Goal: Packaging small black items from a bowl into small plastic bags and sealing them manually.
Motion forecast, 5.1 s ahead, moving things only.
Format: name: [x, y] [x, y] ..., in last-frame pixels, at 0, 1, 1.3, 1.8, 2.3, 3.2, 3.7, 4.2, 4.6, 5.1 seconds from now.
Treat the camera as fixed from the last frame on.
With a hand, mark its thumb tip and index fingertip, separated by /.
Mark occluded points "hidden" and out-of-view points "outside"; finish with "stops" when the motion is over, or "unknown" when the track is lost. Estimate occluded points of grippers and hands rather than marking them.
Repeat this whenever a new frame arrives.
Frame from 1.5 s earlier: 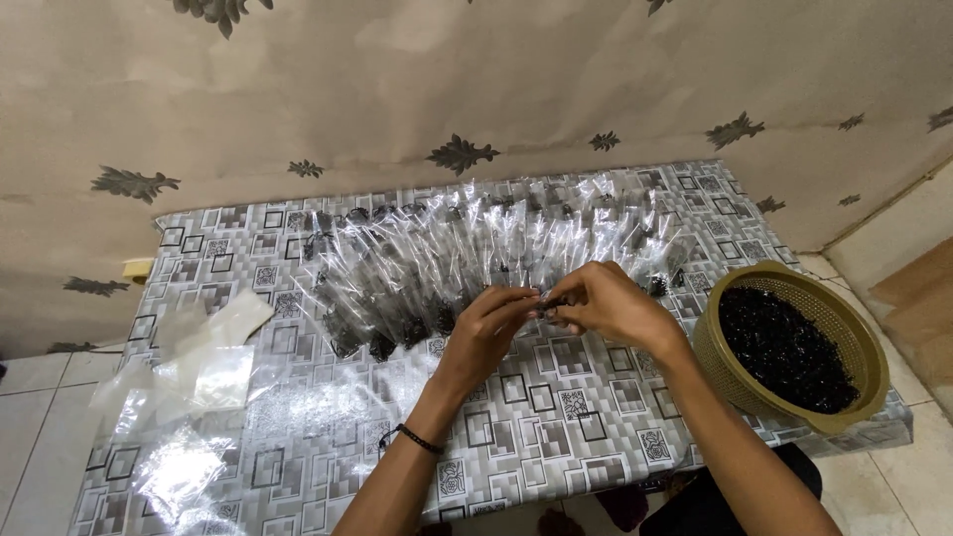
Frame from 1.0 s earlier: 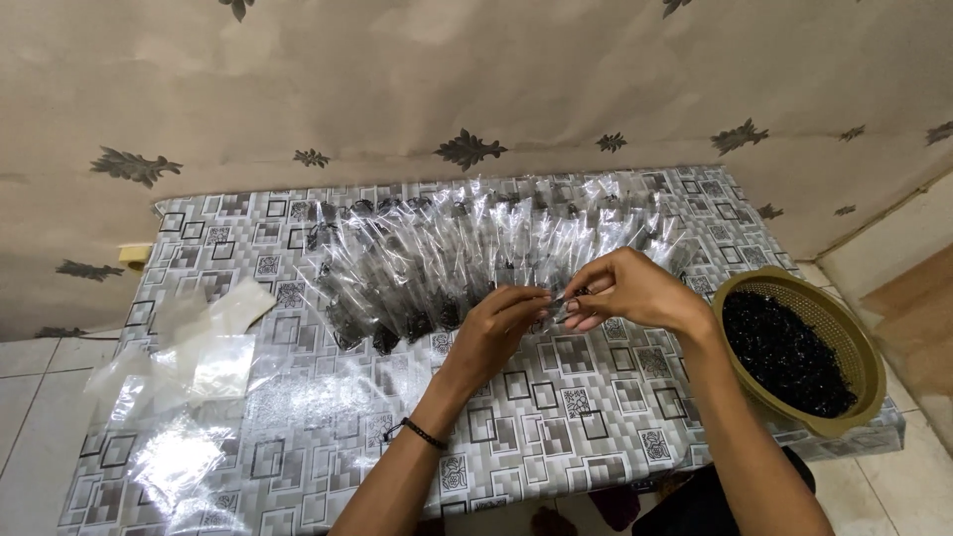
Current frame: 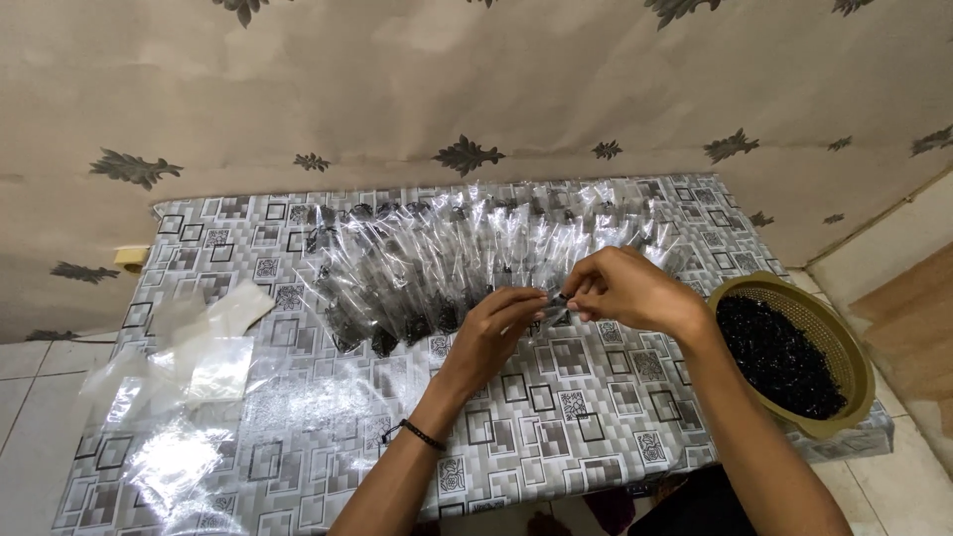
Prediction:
small clear plastic bag: [549, 311] [515, 300] [520, 303] [549, 310] [548, 311] [552, 309] [531, 291] [533, 282] [530, 288] [525, 283]
pinch of small black items: hidden [735, 352] [762, 341] [574, 308] [560, 296] [555, 300] hidden hidden hidden hidden
left hand: [535, 312]/[550, 304] [517, 292]/[522, 280] [518, 299]/[524, 286] [537, 318]/[545, 306] [539, 314]/[548, 307] [541, 315]/[549, 307] [518, 290]/[531, 284] [525, 297]/[521, 273] [512, 296]/[518, 266] [511, 295]/[505, 267]
right hand: [577, 306]/[566, 305] [740, 358]/[739, 332] [765, 348]/[767, 334] [595, 320]/[584, 315] [568, 319]/[561, 316] [565, 302]/[560, 286] [542, 304]/[536, 266] [535, 278]/[551, 250] [545, 288]/[543, 295] [561, 286]/[538, 292]

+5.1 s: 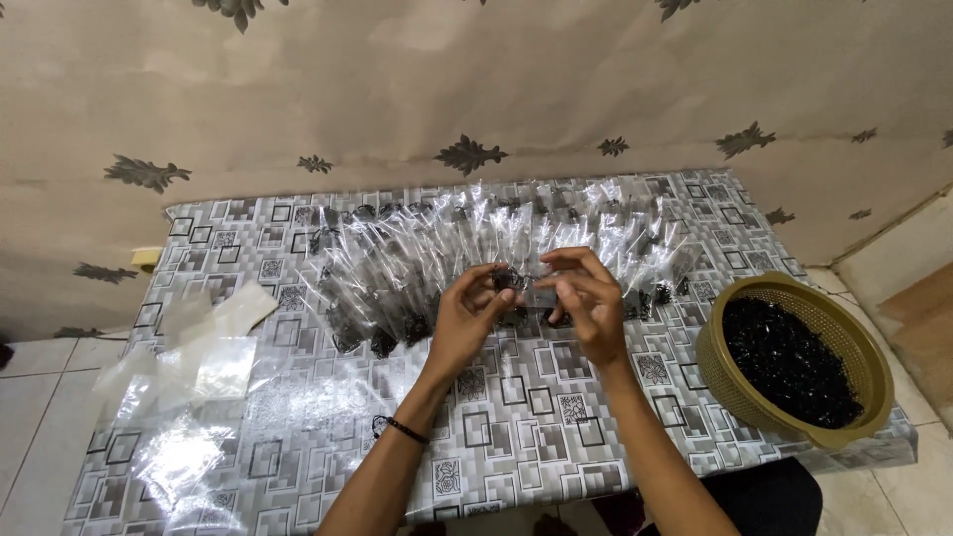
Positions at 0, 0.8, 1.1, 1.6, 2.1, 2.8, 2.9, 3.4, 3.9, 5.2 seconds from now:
pinch of small black items: hidden hidden hidden hidden hidden hidden hidden [742, 354] [718, 290] [540, 274]
left hand: [509, 294]/[504, 266] [497, 285]/[506, 281] [511, 290]/[518, 283] [499, 285]/[508, 279] [499, 282]/[512, 281] [492, 282]/[505, 279] [491, 278]/[504, 276] [493, 277]/[505, 264] [494, 279]/[509, 263] [503, 280]/[519, 267]
right hand: [557, 285]/[536, 291] [543, 295]/[517, 301] [535, 297]/[507, 292] [544, 293]/[514, 295] [559, 283]/[528, 276] [571, 285]/[534, 294] [597, 279]/[566, 274] [744, 362]/[746, 354] [725, 300]/[744, 284] [545, 286]/[554, 278]

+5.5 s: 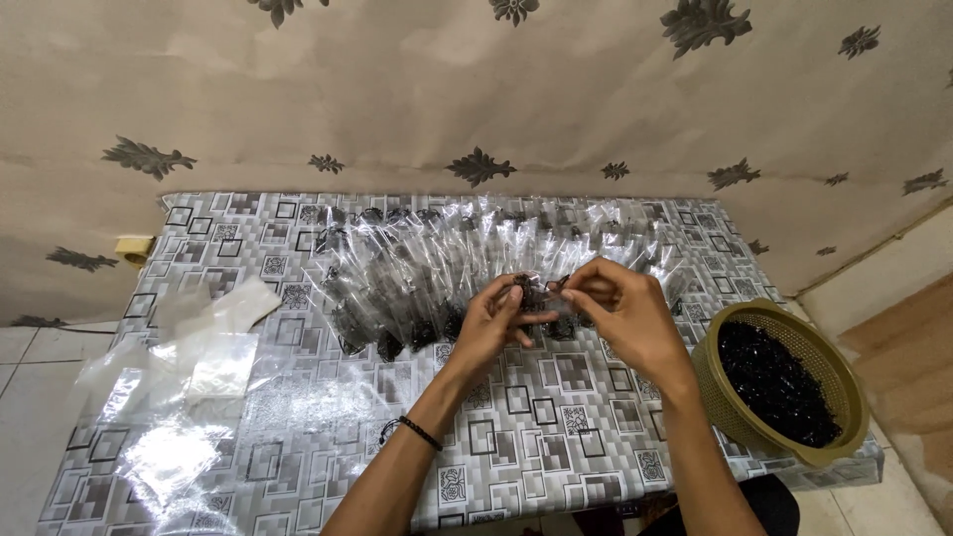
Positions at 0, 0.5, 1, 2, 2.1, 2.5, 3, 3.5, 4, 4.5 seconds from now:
small clear plastic bag: [541, 292] [543, 295] [541, 292] [555, 301] [557, 306] [558, 308] [558, 311] [551, 305] [545, 303] [553, 305]
left hand: [516, 290]/[532, 280] [522, 292]/[538, 289] [516, 295]/[527, 297] [543, 312]/[550, 293] [547, 313]/[556, 293] [547, 313]/[554, 294] [554, 319]/[563, 299] [541, 305]/[551, 294] stops
right hand: [573, 299]/[568, 289] [561, 294]/[576, 279] [600, 267]/[611, 264] [570, 318]/[559, 290] [563, 327]/[554, 291] [570, 348]/[558, 314] [559, 341]/[548, 302] [566, 318]/[558, 305] [552, 301]/[530, 298] [591, 283]/[559, 296]

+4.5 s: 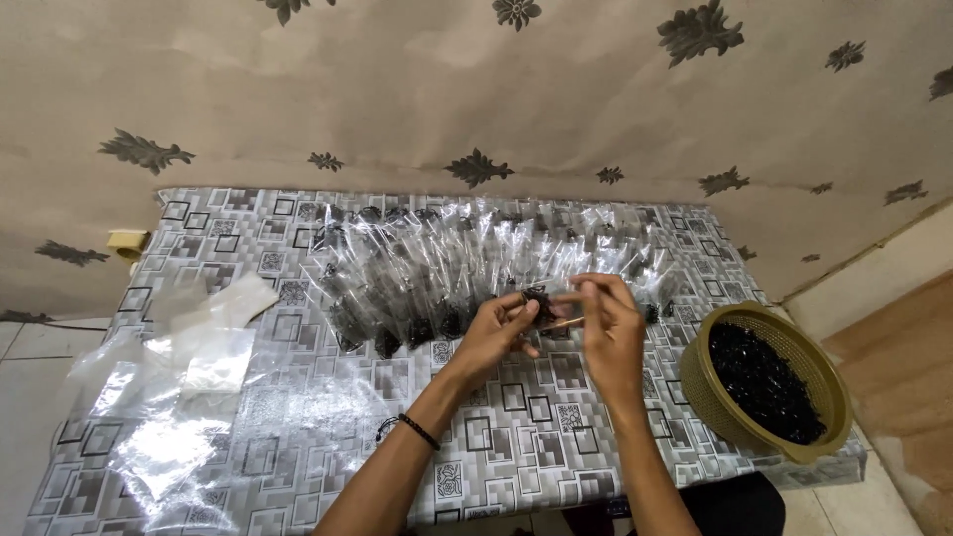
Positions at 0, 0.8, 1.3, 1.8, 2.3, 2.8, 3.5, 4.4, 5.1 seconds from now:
small clear plastic bag: [549, 307] [657, 285] [689, 317] [668, 299] stops
small clear plastic bag: hidden hidden hidden hidden hidden [244, 421] [549, 400] [536, 387] [535, 379]
left hand: [537, 306]/[546, 299] [525, 296]/[533, 291] [498, 303]/[498, 291] [251, 430]/[225, 401] [243, 420]/[232, 408] [252, 408]/[247, 408] [552, 404]/[552, 386] [522, 381]/[524, 371] [535, 391]/[530, 360]
right hand: [587, 285]/[556, 298] [677, 285]/[700, 270] [714, 316]/[718, 291] [602, 306]/[598, 288] [611, 390]/[605, 370] [616, 380]/[609, 371] [552, 399]/[545, 403] [547, 376]/[538, 374] [552, 376]/[544, 377]

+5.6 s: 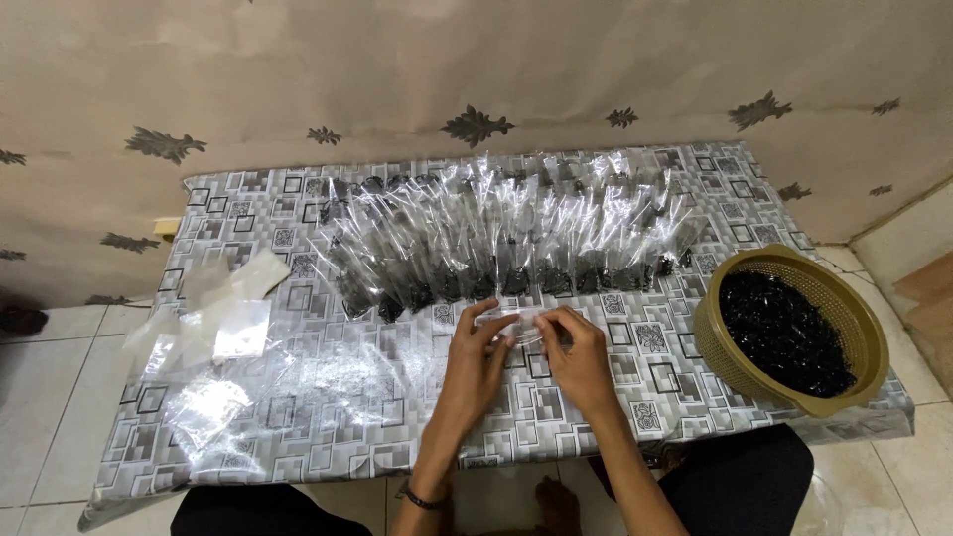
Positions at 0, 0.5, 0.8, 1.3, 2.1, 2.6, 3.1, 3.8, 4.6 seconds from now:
right hand: [536, 321]/[531, 335] [535, 324]/[521, 326] [530, 330]/[523, 330] [530, 327]/[524, 341] [538, 328]/[540, 315] [536, 323]/[531, 331] [530, 329]/[533, 346] [507, 369]/[503, 338] [506, 372]/[496, 355]

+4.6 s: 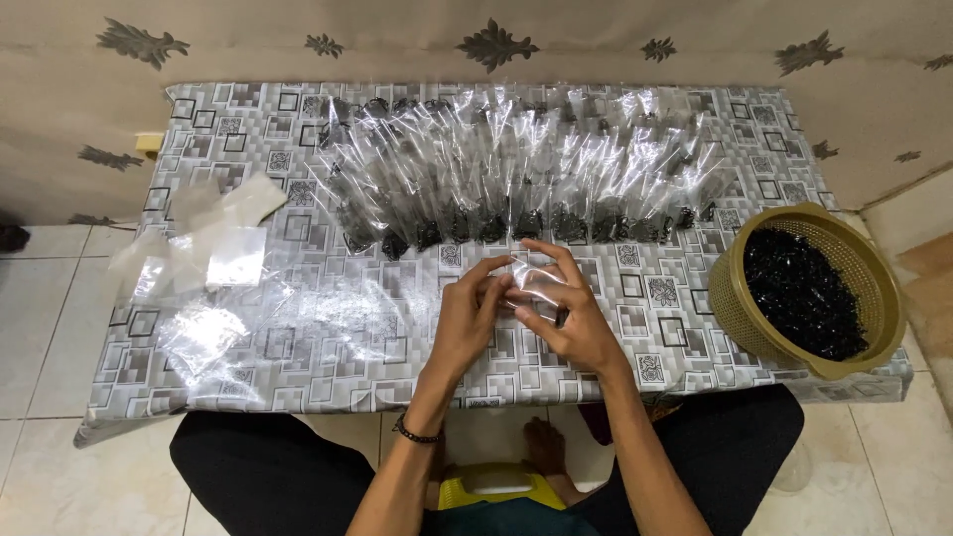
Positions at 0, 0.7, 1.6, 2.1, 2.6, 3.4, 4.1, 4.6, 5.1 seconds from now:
small clear plastic bag: [533, 283] [531, 295] [503, 286] stops
pinch of small black items: hidden hidden hidden hidden hidden hidden [839, 259] [759, 250] [530, 269]
left hand: [511, 276]/[520, 259] [542, 320]/[544, 255] [527, 289]/[513, 268] [528, 290]/[509, 273] [531, 291]/[512, 273] [532, 294]/[514, 276] stops
right hand: [515, 313]/[505, 295] [516, 314]/[512, 290] outside unknown

